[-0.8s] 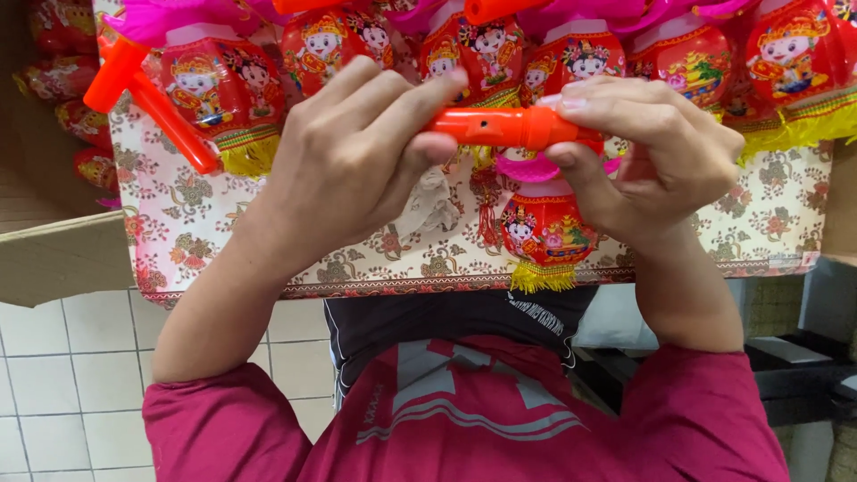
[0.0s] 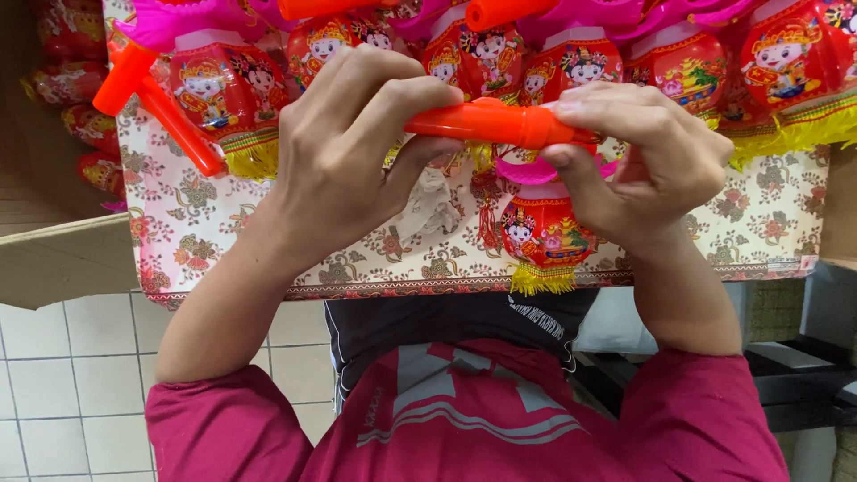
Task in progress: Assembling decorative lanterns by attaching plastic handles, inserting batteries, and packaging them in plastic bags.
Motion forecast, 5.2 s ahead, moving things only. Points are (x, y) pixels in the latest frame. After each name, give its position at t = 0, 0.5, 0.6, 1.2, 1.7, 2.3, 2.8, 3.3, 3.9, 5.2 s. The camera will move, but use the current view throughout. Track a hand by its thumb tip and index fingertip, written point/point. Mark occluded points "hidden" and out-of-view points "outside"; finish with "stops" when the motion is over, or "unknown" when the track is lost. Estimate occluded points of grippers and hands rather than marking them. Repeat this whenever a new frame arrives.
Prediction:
orange plastic handle tube: (462, 123) (467, 129) (464, 132) (468, 134) (461, 129) (469, 130) (469, 138) (448, 144) (488, 151) (481, 151)
orange plastic handle cap: (552, 127) (551, 130) (553, 128) (557, 133) (547, 128) (554, 122) (553, 128) (520, 140) (539, 145) (552, 148)
left hand: (460, 131)/(449, 93) (472, 138)/(444, 111) (481, 149)/(447, 102) (477, 148)/(458, 99) (474, 151)/(450, 114) (463, 127)/(457, 156) (469, 133)/(454, 159) (486, 152)/(455, 149) (499, 177)/(482, 128) (497, 175)/(463, 127)
right hand: (547, 142)/(568, 113) (547, 142)/(561, 110) (548, 141)/(563, 106) (553, 146)/(566, 112) (545, 133)/(550, 112) (691, 101)/(674, 71) (644, 96)/(604, 88) (515, 182)/(516, 113) (508, 178)/(521, 127) (523, 187)/(533, 125)

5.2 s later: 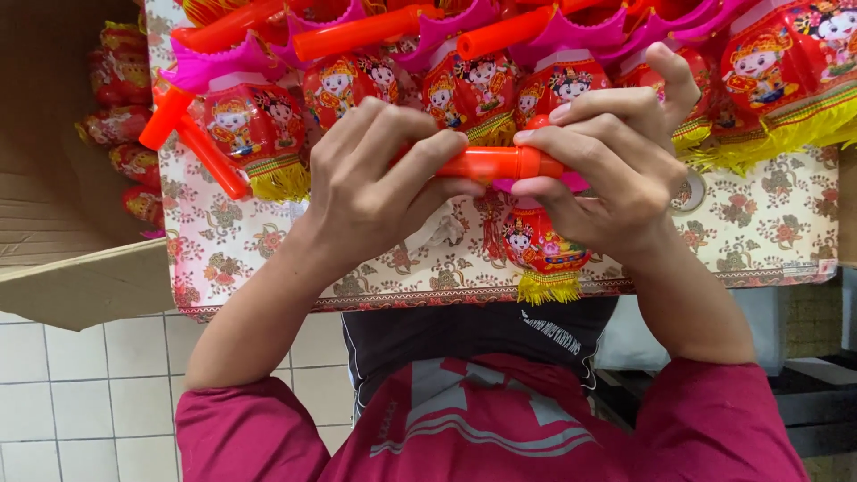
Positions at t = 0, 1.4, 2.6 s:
orange plastic handle tube: (471, 163) (471, 172) (450, 136)
orange plastic handle cap: (538, 158) (529, 154) (518, 170)
left hand: (486, 183)/(454, 142) (451, 177)/(472, 150) (438, 144)/(448, 129)
right hand: (511, 194)/(520, 138) (502, 177)/(501, 146) (716, 156)/(717, 122)

